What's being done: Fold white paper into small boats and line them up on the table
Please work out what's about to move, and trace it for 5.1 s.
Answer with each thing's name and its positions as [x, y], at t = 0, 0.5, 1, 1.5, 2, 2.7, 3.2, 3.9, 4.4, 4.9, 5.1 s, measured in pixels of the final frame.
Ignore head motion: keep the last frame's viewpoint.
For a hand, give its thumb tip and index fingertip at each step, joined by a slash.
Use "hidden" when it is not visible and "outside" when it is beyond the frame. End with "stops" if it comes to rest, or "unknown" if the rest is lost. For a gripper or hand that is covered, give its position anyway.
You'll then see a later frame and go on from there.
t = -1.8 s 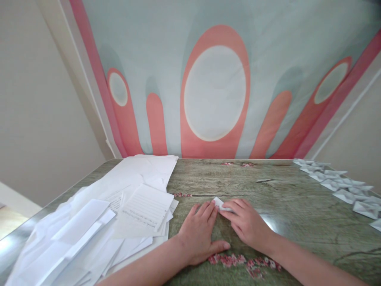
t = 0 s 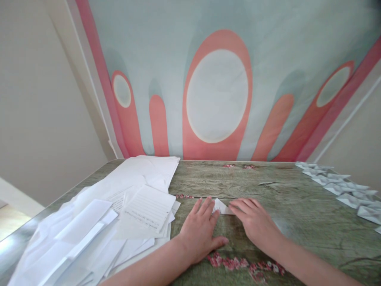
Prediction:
small folded white paper: [220, 207] [217, 207] [216, 208] [218, 208] [215, 206] [217, 206] [217, 200] [219, 209] [221, 210] stops
left hand: [231, 241]/[221, 212] [228, 237]/[220, 212] [217, 226]/[206, 214] [213, 221]/[206, 214] [213, 213]/[209, 205] [211, 213]/[208, 209] [210, 205]/[207, 207] [216, 214]/[216, 211] [217, 215]/[220, 216] stops
right hand: [239, 214]/[229, 211] [230, 220]/[220, 215] [230, 221]/[221, 215] [239, 217]/[232, 217] [231, 214]/[228, 211] [232, 211]/[228, 208] [237, 206]/[237, 206] [235, 213]/[231, 214] [237, 213]/[237, 214] [237, 215]/[230, 212] [237, 215]/[230, 211]

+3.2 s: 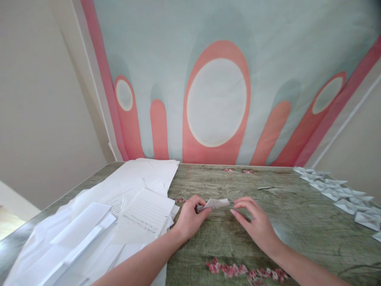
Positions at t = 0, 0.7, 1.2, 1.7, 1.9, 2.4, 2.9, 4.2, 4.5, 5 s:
small folded white paper: [217, 204] [219, 213] [220, 214] [220, 215] [220, 216] [222, 216] [220, 218] [221, 205] stops
left hand: [209, 210]/[207, 212] [215, 219]/[215, 216] [216, 219]/[219, 220] [217, 221]/[219, 222] [217, 221]/[219, 223] [216, 220]/[220, 222] [211, 219]/[219, 221] [207, 203]/[207, 200] [209, 205]/[210, 204] [211, 207]/[211, 209]
right hand: [236, 211]/[237, 211] [234, 218]/[231, 219] [236, 218]/[237, 219] [236, 220]/[229, 217] [236, 220]/[230, 216] [234, 221]/[229, 219] [234, 222]/[227, 220] [233, 215]/[233, 219] [235, 211]/[234, 215] [237, 207]/[234, 210]

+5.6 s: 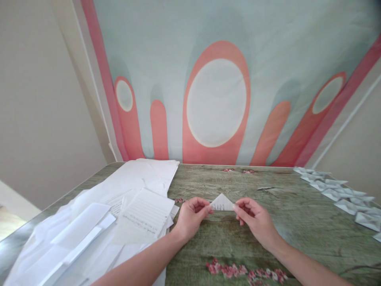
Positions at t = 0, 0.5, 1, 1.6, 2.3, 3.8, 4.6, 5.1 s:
small folded white paper: [222, 203] [220, 206] [221, 206] [223, 204] [223, 206] [227, 218] [222, 225] [223, 213]
left hand: [213, 208]/[209, 207] [213, 207]/[208, 204] [209, 206]/[210, 205] [210, 214]/[218, 208] [210, 210]/[216, 209] [214, 216]/[212, 221] [210, 219]/[210, 222] [212, 209]/[218, 213]
right hand: [235, 208]/[236, 207] [230, 214]/[229, 215] [232, 214]/[231, 218] [236, 207]/[232, 207] [236, 211]/[232, 198] [240, 212]/[235, 199] [243, 224]/[236, 221] [239, 217]/[238, 221]

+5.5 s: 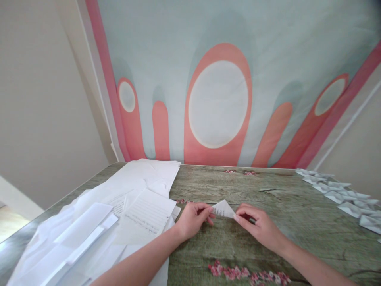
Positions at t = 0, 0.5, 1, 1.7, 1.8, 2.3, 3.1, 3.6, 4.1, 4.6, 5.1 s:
small folded white paper: [224, 210] [223, 209] [222, 206] [225, 207] [227, 208] [232, 218] [235, 216] [236, 218] [232, 224] [229, 222] [227, 220]
left hand: [215, 209]/[215, 218] [216, 209]/[216, 218] [218, 213]/[217, 206] [215, 216]/[219, 208] [217, 219]/[222, 211] [220, 231]/[226, 213] [218, 235]/[229, 214] [227, 239]/[232, 213] [225, 242]/[233, 211] [226, 238]/[233, 215] [227, 237]/[230, 214]
right hand: [236, 216]/[238, 224] [235, 216]/[237, 225] [235, 216]/[229, 212] [233, 219]/[228, 211] [231, 221]/[228, 216] [230, 226]/[231, 201] [231, 224]/[231, 203] [233, 224]/[230, 202] [231, 237]/[225, 208] [232, 232]/[230, 208] [231, 229]/[232, 224]

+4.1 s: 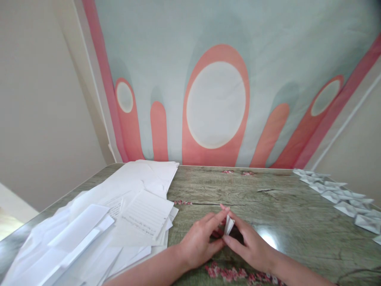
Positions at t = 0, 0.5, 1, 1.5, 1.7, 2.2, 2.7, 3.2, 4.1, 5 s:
small folded white paper: [229, 225] [227, 223] [224, 221] [223, 224] [223, 225] [221, 222] stops
left hand: [222, 243]/[230, 212] [223, 239]/[230, 216] [224, 238]/[228, 214] [218, 231]/[226, 212] [215, 226]/[226, 213] [211, 223]/[223, 217] [211, 228]/[221, 220] [226, 240]/[225, 218] [227, 240]/[226, 218] [223, 251]/[226, 221]
right hand: [228, 238]/[223, 209] [229, 233]/[227, 209] [228, 230]/[229, 225] [232, 225]/[225, 216] [233, 223]/[222, 216] [233, 222]/[220, 216] [236, 226]/[221, 220] [233, 226]/[221, 221] [237, 222]/[221, 208] [235, 228]/[225, 222]

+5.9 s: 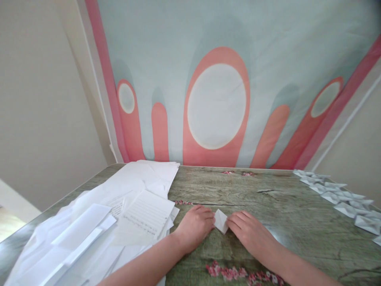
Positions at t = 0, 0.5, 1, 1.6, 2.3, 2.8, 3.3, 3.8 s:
left hand: [217, 227]/[216, 225] [213, 221]/[214, 224] [212, 222]/[212, 222] [213, 218]/[211, 221] [212, 219]/[210, 220] [215, 222]/[220, 218] [230, 244]/[225, 220] [230, 245]/[225, 221]
right hand: [231, 226]/[227, 227] [231, 222]/[228, 226] [230, 217]/[231, 225] [229, 217]/[232, 223] [226, 216]/[234, 223] [226, 216]/[233, 222] [228, 214]/[233, 220] [230, 218]/[233, 221]

